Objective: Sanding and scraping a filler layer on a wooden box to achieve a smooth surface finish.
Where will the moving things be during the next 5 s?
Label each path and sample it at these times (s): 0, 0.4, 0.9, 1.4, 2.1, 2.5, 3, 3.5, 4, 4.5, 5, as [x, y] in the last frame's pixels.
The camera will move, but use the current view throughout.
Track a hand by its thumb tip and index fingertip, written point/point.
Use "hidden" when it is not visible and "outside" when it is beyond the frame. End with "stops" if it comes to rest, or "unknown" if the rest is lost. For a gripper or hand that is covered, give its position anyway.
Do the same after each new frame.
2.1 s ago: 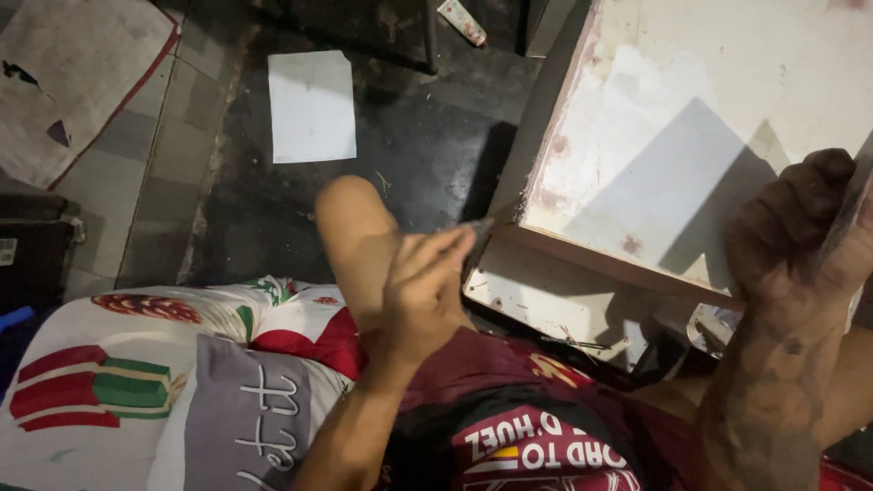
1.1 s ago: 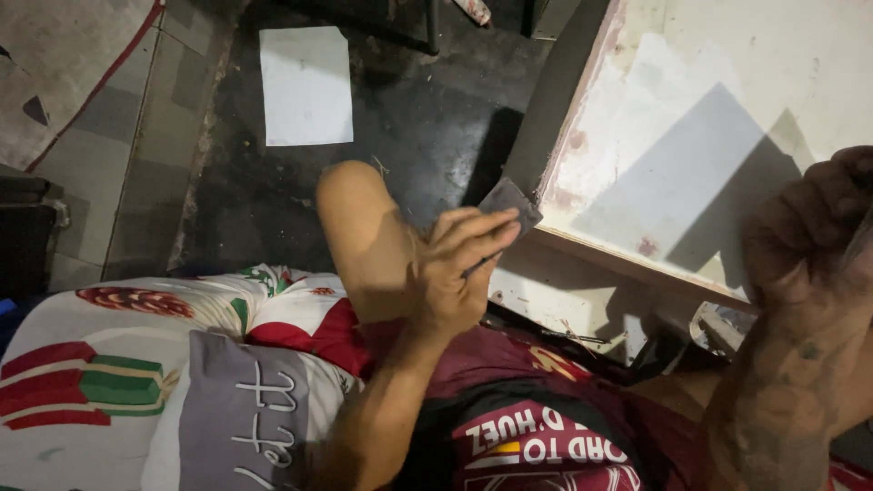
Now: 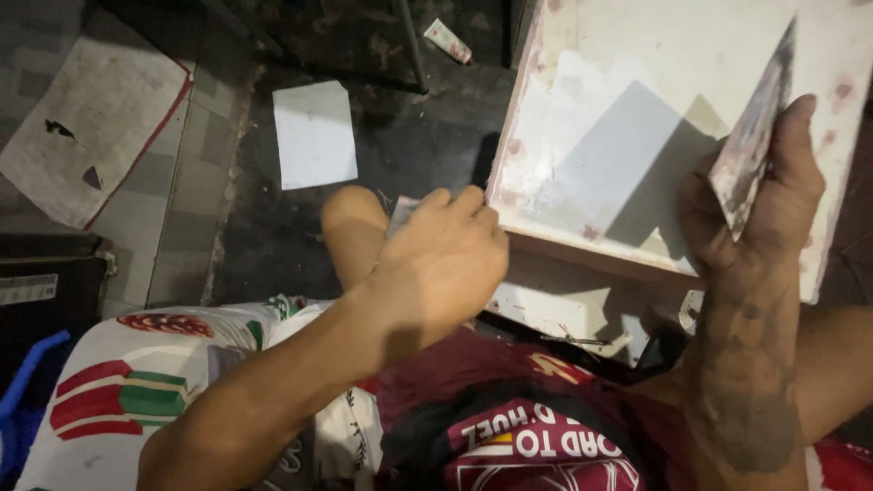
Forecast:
small metal scraper blade: [406, 218] [435, 249] [571, 310] [521, 356] [551, 390] [484, 312] [540, 341] [557, 342] [554, 357] [461, 293] [531, 375]
large filler-stained metal scraper: [753, 134] [748, 144] [678, 315] [725, 315] [614, 384] [629, 366] [648, 329] [655, 325] [659, 328] [530, 420] [611, 357]
left hand: [479, 273]/[470, 267] [405, 302]/[436, 265] [547, 355]/[585, 335] [500, 351]/[497, 292] [543, 400]/[559, 378] [454, 331]/[463, 308] [546, 361]/[560, 322] [565, 364]/[573, 313] [565, 373]/[585, 330] [415, 275]/[414, 237] [510, 350]/[502, 346]
right hand: [802, 102]/[750, 146] [822, 123]/[750, 91] [734, 315]/[737, 269] [802, 365]/[814, 313] [638, 325]/[605, 321] [666, 334]/[638, 343] [671, 327]/[711, 308] [768, 378]/[673, 306] [693, 332]/[697, 338] [534, 372]/[515, 345] [632, 315]/[615, 336]

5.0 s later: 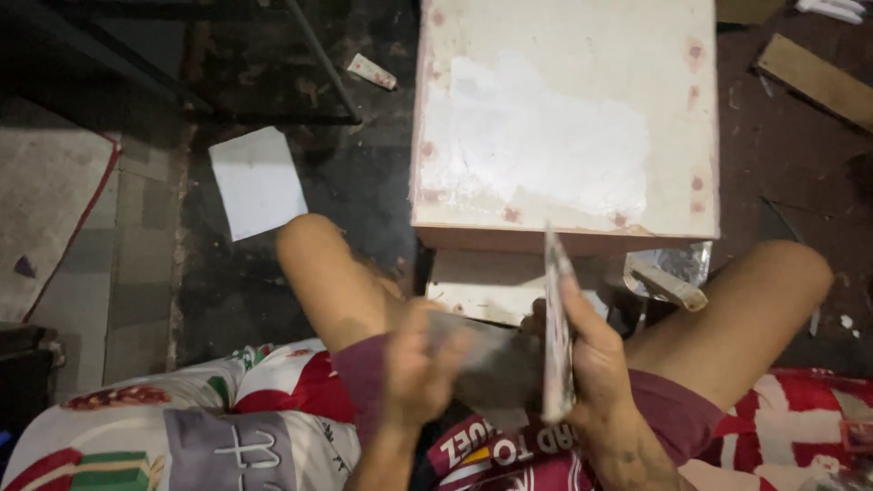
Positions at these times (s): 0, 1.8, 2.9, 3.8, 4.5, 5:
small metal scraper blade: [484, 357] [309, 195] [411, 71] [405, 50] [384, 67] [347, 26]
large filler-stained metal scraper: [557, 325] [666, 31] outside outside outside outside
left hand: [458, 338]/[454, 336] [284, 200]/[257, 152] [411, 70]/[407, 36] [401, 52]/[406, 18] [362, 100]/[386, 70] [399, 48]/[407, 13]
right hand: [566, 281]/[555, 305] outside outside outside outside outside

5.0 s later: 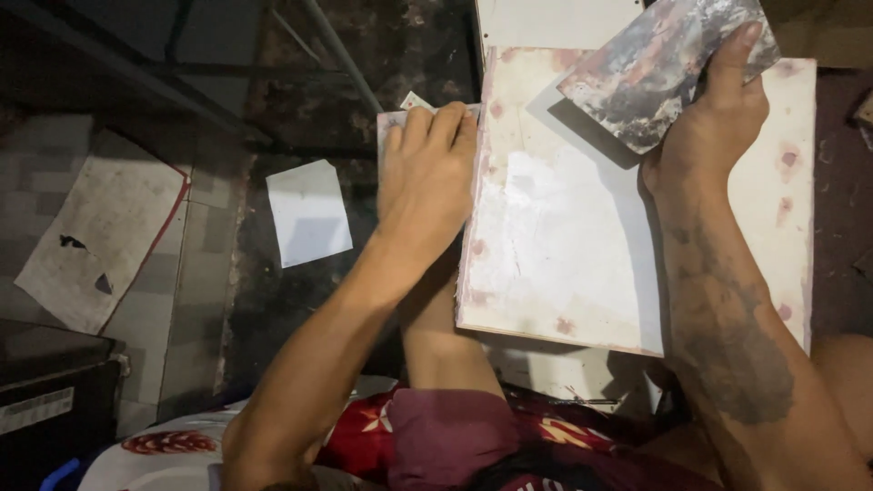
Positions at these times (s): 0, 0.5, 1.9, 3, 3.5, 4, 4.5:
small metal scraper blade: [406, 128] [423, 136] [522, 102] [535, 187] [573, 175] [448, 133] [463, 110]
large filler-stained metal scraper: [666, 68] [667, 76] [600, 81] [699, 52] [689, 56] [645, 75] [642, 66]
left hand: [457, 150]/[468, 115] [470, 162]/[486, 145] [494, 119]/[528, 68] [500, 171]/[468, 100] [549, 145]/[538, 96] [442, 123]/[428, 70] [452, 139]/[455, 112]
right hand: [753, 27]/[702, 40] [762, 27]/[707, 53] [659, 47]/[626, 39] [785, 46]/[737, 17] [746, 56]/[708, 25] [699, 43]/[681, 45] [705, 34]/[688, 30]

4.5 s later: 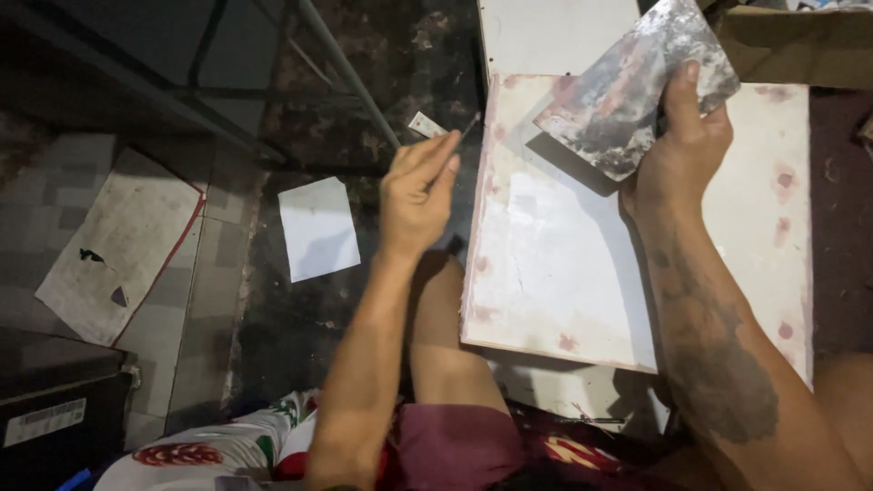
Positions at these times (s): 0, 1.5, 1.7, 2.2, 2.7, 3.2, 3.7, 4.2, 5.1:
small metal scraper blade: [464, 134] [432, 136] [436, 143] [452, 127] [476, 124] [467, 139] [470, 155] [582, 93] [553, 170]
large filler-stained metal scraper: [633, 93] [642, 91] [639, 92] [641, 92] [641, 95] [638, 92] [638, 85] [663, 94] [667, 110]
left hand: [453, 160]/[456, 135] [468, 167]/[483, 141] [470, 174]/[491, 147] [469, 162]/[493, 137] [457, 155]/[503, 133] [412, 163]/[472, 146] [433, 177]/[465, 158] [562, 134]/[547, 84] [574, 160]/[573, 139]
right hand: [691, 65]/[676, 60] [703, 60]/[683, 59] [701, 60]/[680, 58] [701, 59]/[682, 54] [699, 61]/[680, 56] [697, 57]/[678, 55] [700, 55]/[678, 45] [722, 51]/[702, 37] [685, 53]/[693, 75]

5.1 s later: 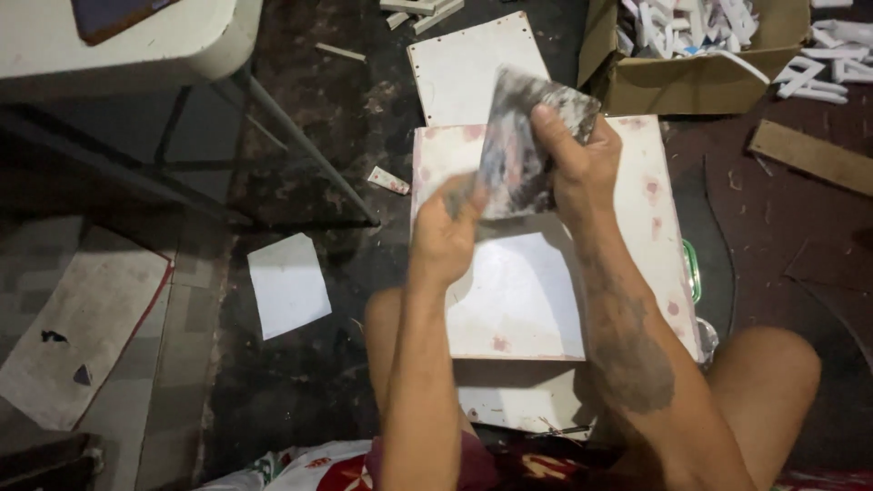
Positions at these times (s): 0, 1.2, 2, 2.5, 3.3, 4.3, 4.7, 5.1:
small metal scraper blade: [461, 199] [423, 140] [483, 159] [402, 158] [338, 210] [397, 194] [388, 203] [383, 195]
large filler-stained metal scraper: [529, 143] [568, 93] [535, 114] [561, 168] [569, 131] [557, 136] [553, 137] [547, 136]
left hand: [475, 189]/[474, 173] [435, 147]/[410, 123] [471, 157]/[447, 108] [387, 164]/[370, 99] [341, 226]/[324, 189] [390, 218]/[399, 197] [378, 228]/[389, 203] [370, 230]/[384, 199]
right hand: [529, 103]/[542, 117] [628, 96]/[588, 83] [546, 114]/[540, 139] [521, 177]/[510, 186] [540, 134]/[530, 134] [542, 129]/[532, 145] [550, 133]/[522, 137] [529, 123]/[536, 152]

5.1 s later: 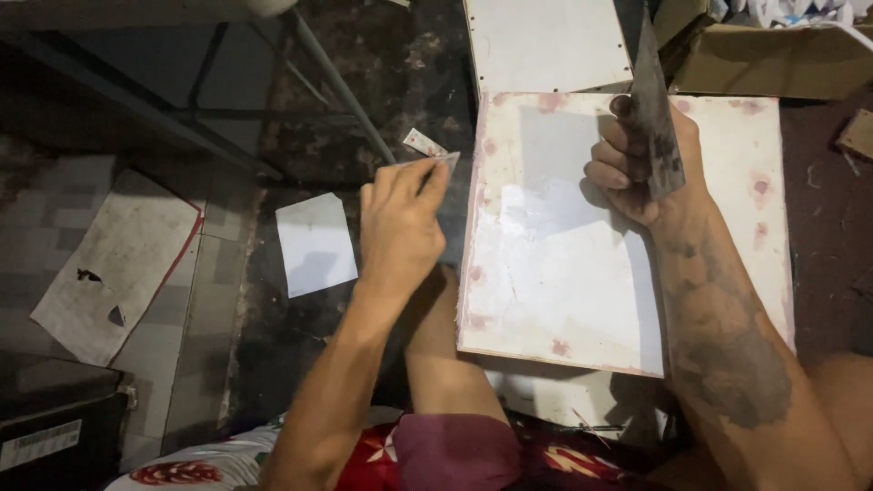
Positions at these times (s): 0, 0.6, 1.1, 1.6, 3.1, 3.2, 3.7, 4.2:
small metal scraper blade: [445, 164] [419, 169] [427, 167] hidden outside [346, 485] outside outside
large filler-stained metal scraper: [656, 112] [657, 114] [659, 115] [659, 115] [794, 278] [826, 373] outside outside
left hand: [426, 202]/[446, 169] [445, 197]/[466, 166] [461, 202]/[474, 180] [451, 218]/[480, 197] outside/[312, 474] outside/[328, 475] outside outside
right hand: [635, 93]/[640, 131] [636, 89]/[646, 131] [636, 90]/[641, 129] [643, 110]/[650, 135] [799, 227]/[781, 294] [816, 331]/[800, 368] [737, 481]/[694, 465] outside

